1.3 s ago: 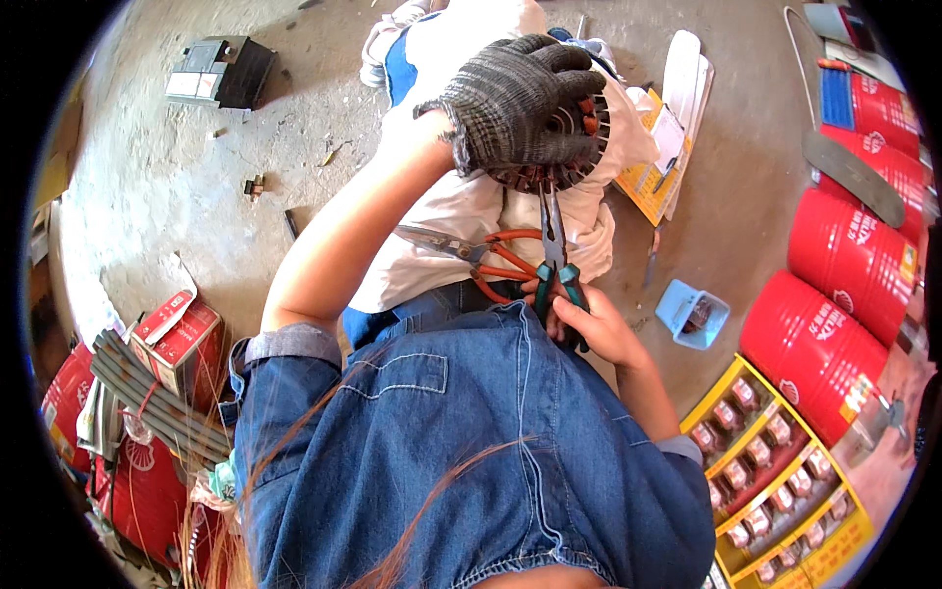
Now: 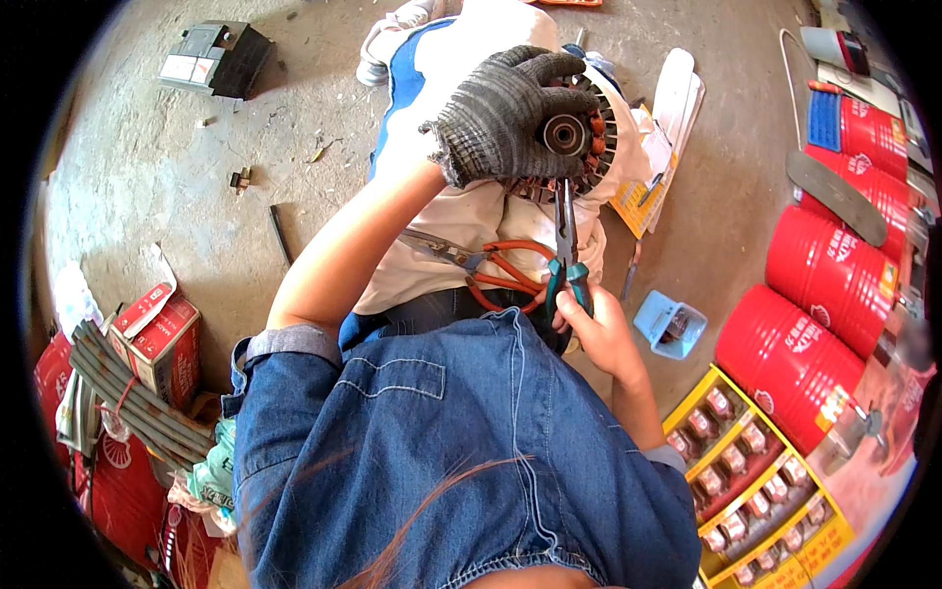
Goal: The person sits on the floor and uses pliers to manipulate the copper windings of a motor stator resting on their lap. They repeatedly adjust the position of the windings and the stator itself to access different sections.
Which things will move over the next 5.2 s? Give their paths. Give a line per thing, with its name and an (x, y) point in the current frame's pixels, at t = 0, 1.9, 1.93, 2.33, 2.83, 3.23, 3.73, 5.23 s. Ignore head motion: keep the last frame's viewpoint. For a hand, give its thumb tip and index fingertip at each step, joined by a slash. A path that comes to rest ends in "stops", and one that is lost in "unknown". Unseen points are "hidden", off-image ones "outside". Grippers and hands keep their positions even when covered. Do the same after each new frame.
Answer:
teal-handled long-nose pliers: (567, 253) (558, 250) (556, 249) (566, 247) (574, 245) (572, 246) (578, 259) (533, 259)
left hand: (568, 159)/(594, 97) (529, 249)/(532, 229) (531, 263)/(530, 252) (542, 251)/(542, 224) (563, 152)/(589, 93) (565, 154)/(592, 96) (564, 154)/(590, 96) (550, 157)/(577, 97)
right hand: (558, 296)/(547, 288) (566, 288)/(533, 277) (563, 288)/(533, 275) (570, 288)/(541, 281) (580, 287)/(548, 280) (583, 292)/(548, 291) (583, 311)/(561, 314) (546, 302)/(514, 306)

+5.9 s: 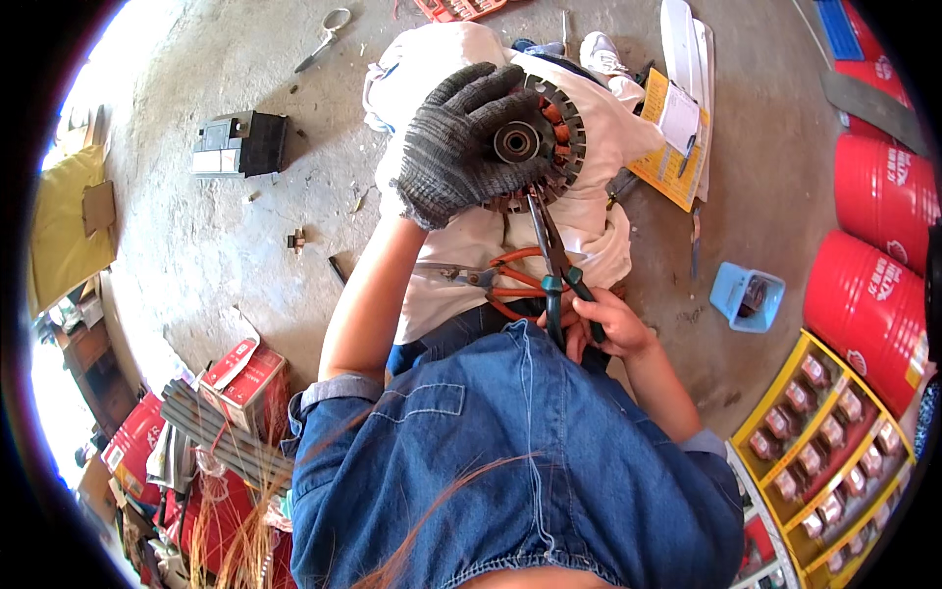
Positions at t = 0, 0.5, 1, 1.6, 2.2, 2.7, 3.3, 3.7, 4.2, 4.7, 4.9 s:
right hand: (575, 299)/(542, 313) (596, 290)/(557, 317) (573, 297)/(537, 320) (589, 270)/(538, 309) (572, 272)/(554, 318) (568, 293)/(509, 321) (570, 261)/(558, 318) (560, 266)/(543, 309) (576, 270)/(516, 306) (559, 325)/(527, 309) (564, 326)/(538, 315)

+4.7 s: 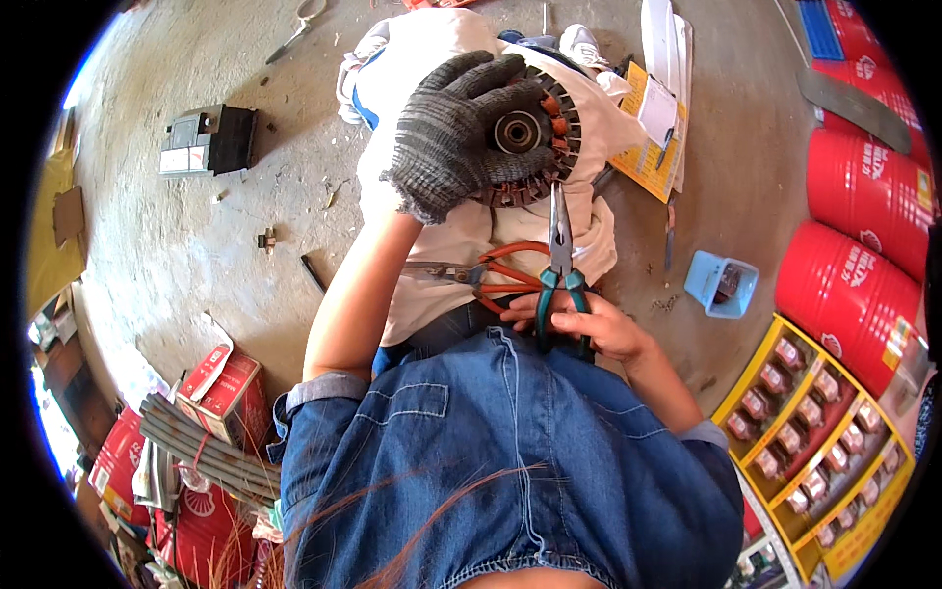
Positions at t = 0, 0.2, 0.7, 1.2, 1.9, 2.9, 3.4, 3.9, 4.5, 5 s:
teal-handled long-nose pliers: (561, 258) (554, 271) (567, 262) (577, 242) (573, 229) (556, 235) (549, 226) (532, 238) (548, 275) (538, 272)
left hand: (532, 152)/(535, 87) (530, 151)/(534, 86) (540, 153)/(538, 89) (546, 147)/(541, 85) (573, 262)/(563, 271) (587, 241)/(582, 259) (575, 235)/(568, 253) (569, 275)/(582, 254) (558, 302)/(563, 289) (542, 270)/(541, 271)
right hand: (551, 321)/(515, 304) (554, 321)/(526, 310) (566, 310)/(548, 299) (575, 284)/(561, 288) (587, 257)/(560, 266) (570, 277)/(531, 294) (552, 271)/(521, 291) (542, 303)/(515, 307) (559, 348)/(519, 341) (552, 336)/(510, 339)

